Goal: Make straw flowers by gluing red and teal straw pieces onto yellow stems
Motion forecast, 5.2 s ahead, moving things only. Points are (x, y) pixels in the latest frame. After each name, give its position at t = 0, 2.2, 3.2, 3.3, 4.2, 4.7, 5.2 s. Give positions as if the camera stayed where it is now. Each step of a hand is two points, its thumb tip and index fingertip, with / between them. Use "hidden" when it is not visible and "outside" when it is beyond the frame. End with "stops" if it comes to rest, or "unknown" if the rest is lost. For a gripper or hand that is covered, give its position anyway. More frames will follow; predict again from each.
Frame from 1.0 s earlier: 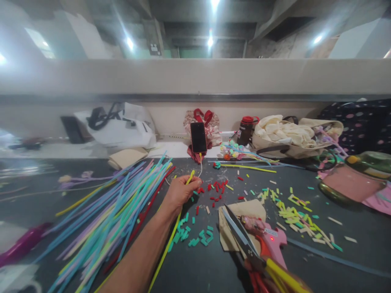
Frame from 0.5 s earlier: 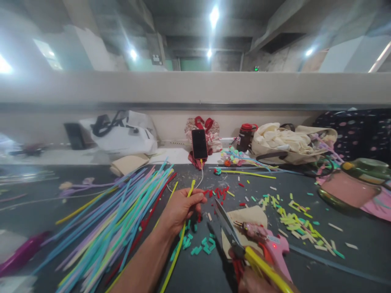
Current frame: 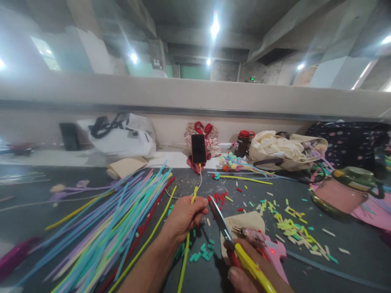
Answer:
yellow straw stem: (187, 244) (193, 246) (213, 215) (213, 215) (210, 202) (206, 200) hidden
scissors with yellow and red handles: (235, 248) (240, 254) (243, 253) (243, 253) (311, 214) (317, 211) (297, 210)
left hand: (209, 200)/(206, 210) (213, 224)/(213, 231) (214, 222)/(215, 231) (214, 221)/(214, 230) (216, 204)/(214, 218) (215, 203)/(213, 216) unknown
right hand: (233, 281)/(228, 265) (232, 274)/(237, 279) (236, 281)/(239, 280) (237, 278)/(240, 279) (315, 217)/(311, 204) (325, 215)/(319, 202) (302, 213)/(301, 204)

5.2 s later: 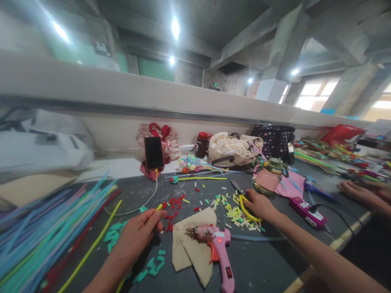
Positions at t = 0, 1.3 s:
right hand: (247, 200)/(247, 193) (189, 210)/(188, 217)

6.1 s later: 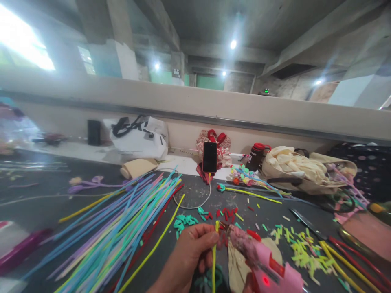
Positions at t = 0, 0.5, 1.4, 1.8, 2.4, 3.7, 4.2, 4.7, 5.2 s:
yellow straw stem: (214, 256) (214, 256) (210, 258) (204, 269) (211, 283) (215, 273) (213, 271) (215, 272) (208, 268)
pink hot glue gun: hidden (265, 263) (282, 266) (287, 266) (272, 291) stops
left hand: (220, 231)/(220, 246) (221, 231)/(221, 245) (216, 226)/(216, 239) (206, 216)/(206, 221) (215, 225)/(213, 231) (219, 231)/(218, 237) (220, 231)/(216, 244) (220, 235)/(218, 244) (218, 235)/(213, 248)

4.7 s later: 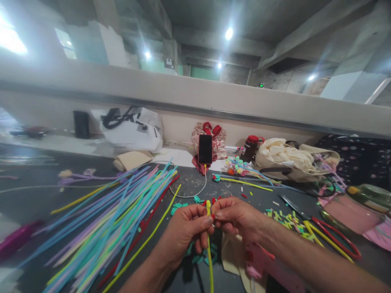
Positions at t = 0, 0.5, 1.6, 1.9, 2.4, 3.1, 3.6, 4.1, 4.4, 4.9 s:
yellow straw stem: (210, 248) (204, 246) (189, 261) (190, 258) (191, 256) (190, 256) (190, 252) (189, 255) stops
small red straw piece: (213, 216) (215, 215) (221, 219) (222, 216) (221, 219) (220, 219) (221, 215) (222, 222) (221, 224) (219, 225)
left hand: (215, 217)/(212, 225) (213, 217)/(209, 229) (219, 230)/(215, 239) (219, 228)/(218, 238) (221, 227)/(217, 238) (220, 226)/(216, 238) (220, 224)/(216, 234) (219, 230)/(217, 241) stops
right hand: (215, 216)/(214, 220) (219, 215)/(218, 216) (226, 220)/(224, 223) (227, 217)/(225, 220) (226, 221)/(224, 224) (227, 220)/(220, 223) (230, 209)/(226, 211) (229, 209)/(227, 214) (227, 224)/(222, 222) (224, 222)/(222, 227)

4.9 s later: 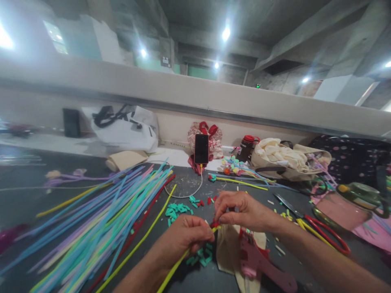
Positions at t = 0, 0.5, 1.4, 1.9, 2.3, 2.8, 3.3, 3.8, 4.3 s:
yellow straw stem: (182, 258) (182, 258) (187, 234) (189, 231) (190, 236) (191, 237) (195, 233) (192, 235) (180, 252)
small red straw piece: (214, 225) (214, 225) (197, 195) (197, 195) (197, 207) (198, 208) (204, 197) (201, 197) (197, 192)
left hand: (214, 232)/(213, 244) (213, 232)/(213, 244) (198, 205)/(204, 209) (197, 203)/(207, 208) (198, 209)/(207, 208) (198, 210)/(205, 210) (202, 214)/(205, 204) (197, 204)/(196, 206) (200, 205)/(199, 209)
right hand: (219, 222)/(217, 227) (220, 223)/(217, 229) (203, 221)/(199, 225) (188, 221)/(191, 229) (193, 229)/(189, 238) (194, 232)/(193, 240) (197, 223)/(197, 232) (195, 221)/(195, 231) (225, 200)/(219, 203)

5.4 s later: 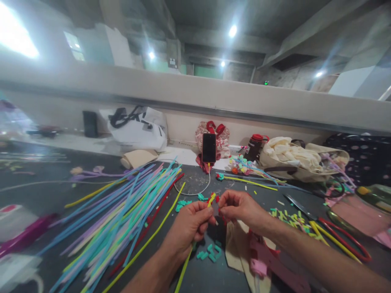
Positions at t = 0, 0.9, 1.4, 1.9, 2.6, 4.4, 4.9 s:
yellow straw stem: (191, 251) (194, 252) (195, 247) (193, 245) (196, 256) (216, 214) (217, 214)
pink hot glue gun: (265, 256) (265, 256) (265, 256) (265, 256) (265, 256) (269, 240) hidden
small red straw piece: (219, 210) (215, 206) (215, 203) (212, 204) hidden hidden hidden
left hand: (216, 208)/(211, 217) (219, 207)/(217, 219) (212, 201)/(214, 218) (215, 206)/(211, 214) (224, 222)/(222, 228) (214, 222)/(216, 232) (209, 223)/(213, 228)
right hand: (220, 212)/(221, 210) (217, 207)/(219, 212) (219, 201)/(218, 205) (214, 204)/(215, 209) (292, 270)/(284, 256) (250, 230)/(239, 223) unknown

